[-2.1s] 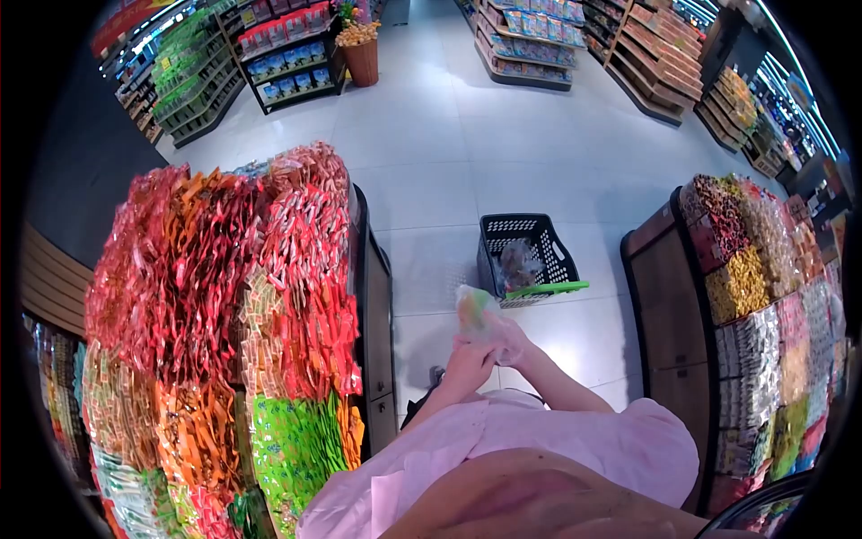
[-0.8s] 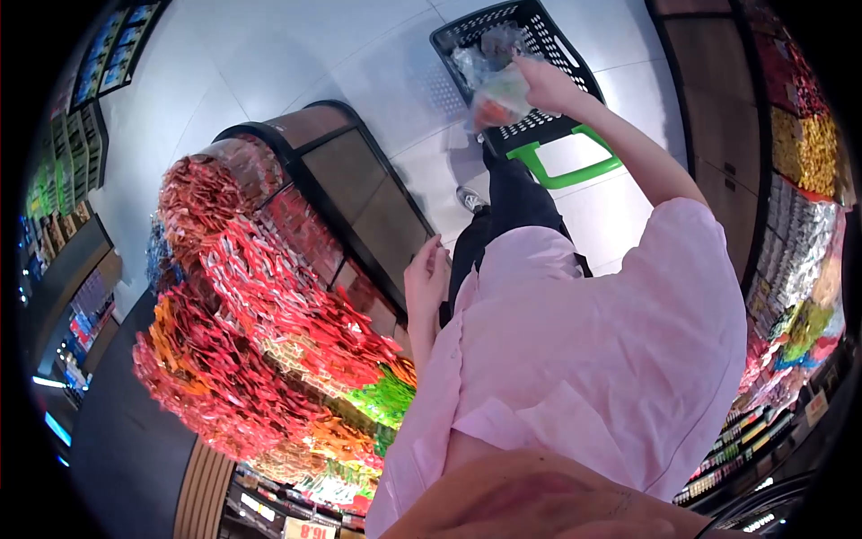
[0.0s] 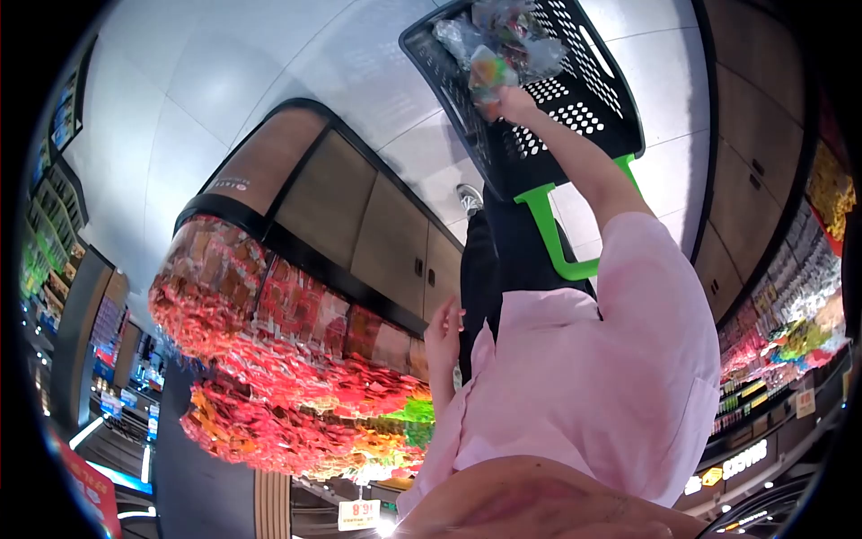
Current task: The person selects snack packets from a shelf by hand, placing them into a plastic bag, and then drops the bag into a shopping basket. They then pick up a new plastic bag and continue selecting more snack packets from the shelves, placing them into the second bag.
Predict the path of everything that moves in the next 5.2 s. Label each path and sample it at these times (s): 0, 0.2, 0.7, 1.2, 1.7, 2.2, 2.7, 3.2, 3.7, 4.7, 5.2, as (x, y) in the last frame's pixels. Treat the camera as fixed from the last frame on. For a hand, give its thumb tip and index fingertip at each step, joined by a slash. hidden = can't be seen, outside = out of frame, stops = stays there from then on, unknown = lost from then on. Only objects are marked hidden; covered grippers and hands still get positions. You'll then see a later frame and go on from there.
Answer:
clear plastic bag of green and orange snacks: (490, 75) (481, 70) (471, 58) (483, 56) (483, 56) (483, 56) (483, 56) hidden hidden hidden hidden
clear plastic bag: (455, 39) (455, 39) (455, 39) (453, 41) (479, 64) (440, 131) (412, 398) (454, 435) (477, 443) (529, 400) (544, 412)
left hand: (454, 311)/(452, 298) (454, 299)/(455, 290) (453, 278)/(457, 275) (461, 279)/(468, 277) (457, 289)/(464, 284) (428, 329)/(437, 309) (411, 427)/(407, 414) (463, 450)/(467, 445) (494, 455)/(491, 456) (548, 408)/(550, 402) (561, 420)/(565, 418)
right hand: (495, 109)/(498, 102) (485, 98)/(486, 93) (470, 66)/(478, 60) (451, 52)/(455, 50) (483, 89)/(485, 87) (505, 184)/(482, 179) (469, 423)/(457, 432) (449, 461)/(445, 462) (481, 459)/(463, 464) (506, 421)/(507, 420) (527, 433)/(524, 430)

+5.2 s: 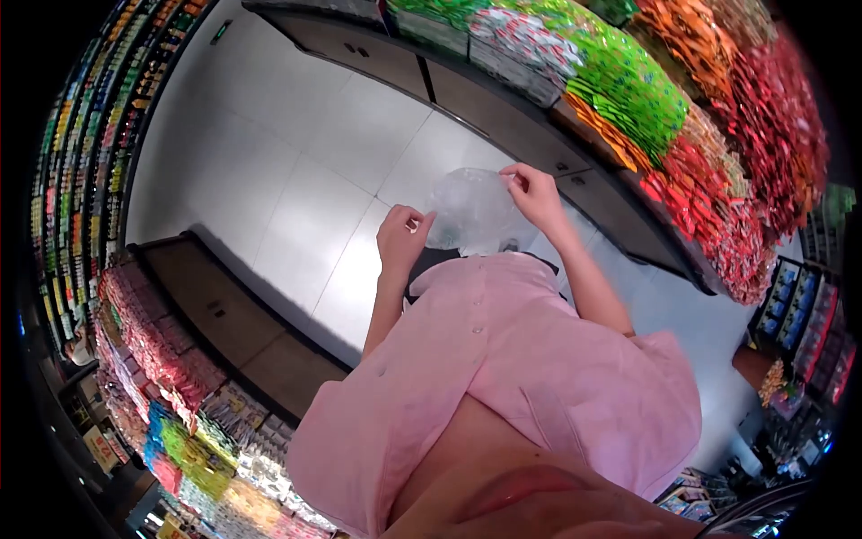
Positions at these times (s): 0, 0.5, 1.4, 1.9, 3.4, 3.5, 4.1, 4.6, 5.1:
clear plastic bag: (474, 210) (348, 169) (311, 44) (259, 28) (271, 2) (272, 1) outside outside outside
left hand: (431, 216)/(420, 218) (322, 173)/(324, 175) (274, 51)/(280, 58) (229, 31)/(236, 35) (245, 3)/(248, 9) (245, 3)/(248, 9) (235, 2)/(239, 6) outside outside
right hand: (507, 180)/(506, 174) (385, 137)/(372, 124) (342, 35)/(341, 16) (267, 34)/(275, 37) outside outside outside outside outside

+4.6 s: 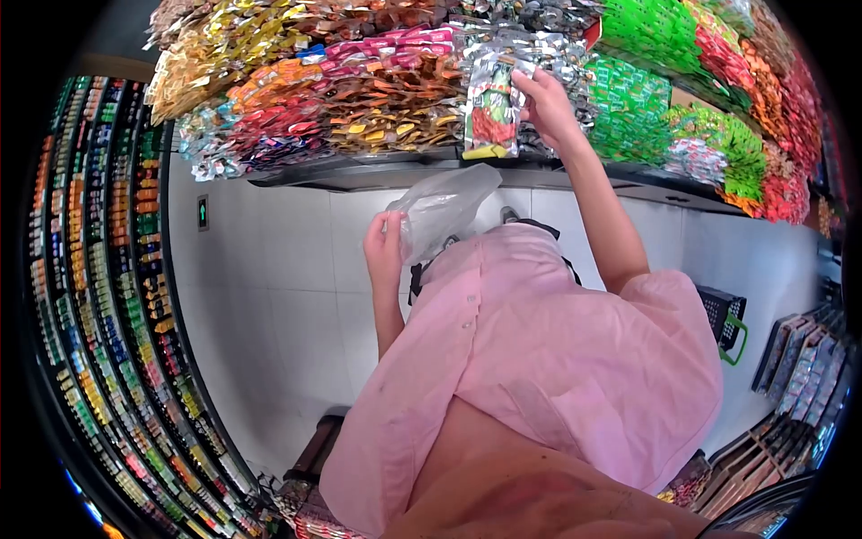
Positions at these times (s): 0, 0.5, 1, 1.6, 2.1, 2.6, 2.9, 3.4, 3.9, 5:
clear plastic bag: (443, 209) (445, 228) (445, 226) (422, 201) (403, 202) (382, 223) (377, 230) (381, 232) (387, 215) (426, 170)
silver snack packet with green and red print: (493, 108) (486, 161) (484, 173) (437, 205) (418, 209) (404, 219) (390, 223) (383, 244) (387, 210) (436, 159)
left hand: (394, 214)/(404, 220) (392, 195)/(407, 204) (395, 182)/(413, 189) (400, 178)/(417, 183) (399, 186)/(415, 188) (363, 199)/(380, 197) (334, 207)/(352, 203) (331, 213)/(346, 209) (319, 215)/(334, 209) (349, 191)/(367, 184)
right hand: (516, 74)/(508, 74) (514, 127)/(504, 126) (516, 152)/(511, 140) (459, 203)/(451, 198) (420, 187)/(425, 181) (396, 213)/(394, 194) (389, 226)/(382, 208) (392, 203)/(391, 193) (500, 6)/outside outside

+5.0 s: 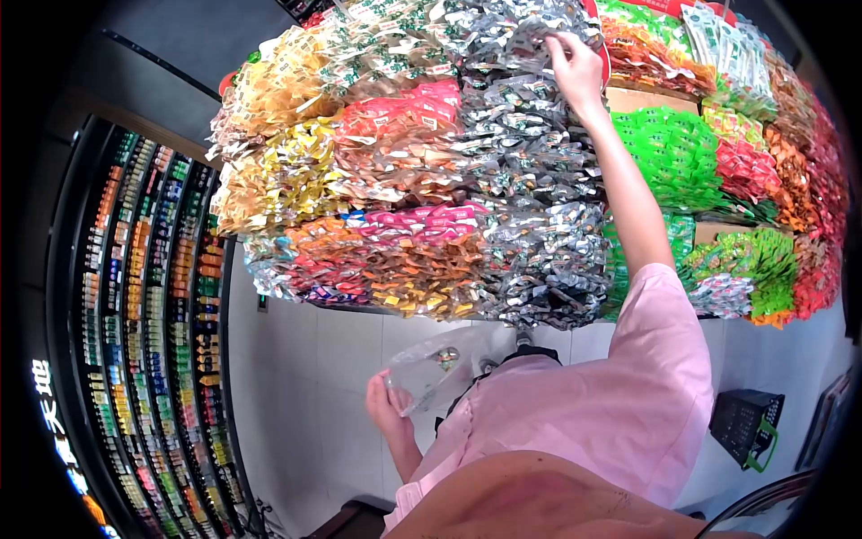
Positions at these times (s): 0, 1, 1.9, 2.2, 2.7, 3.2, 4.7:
clear plastic bag: (436, 367) (428, 374) (384, 408) (378, 425) (363, 418) (354, 410) (351, 369)
silver snack packet with green and red print: (446, 357) (444, 362) (376, 416) (368, 421) (357, 427) (351, 415) (355, 365)
silver snack packet with orange print: (544, 44) (475, 296) (387, 401) (392, 414) (356, 419) (352, 408) (363, 360)
left hand: (374, 380)/(388, 375) (373, 370)/(391, 366) (343, 404)/(357, 396) (342, 412)/(355, 407) (328, 412)/(338, 407) (320, 401)/(330, 395) (307, 374)/(318, 368)
right hand: (550, 39)/(552, 35) (482, 255)/(488, 262) (392, 402)/(391, 400) (388, 413)/(389, 408) (390, 409)/(391, 400) (398, 359)/(401, 351) (445, 189)/(447, 179)

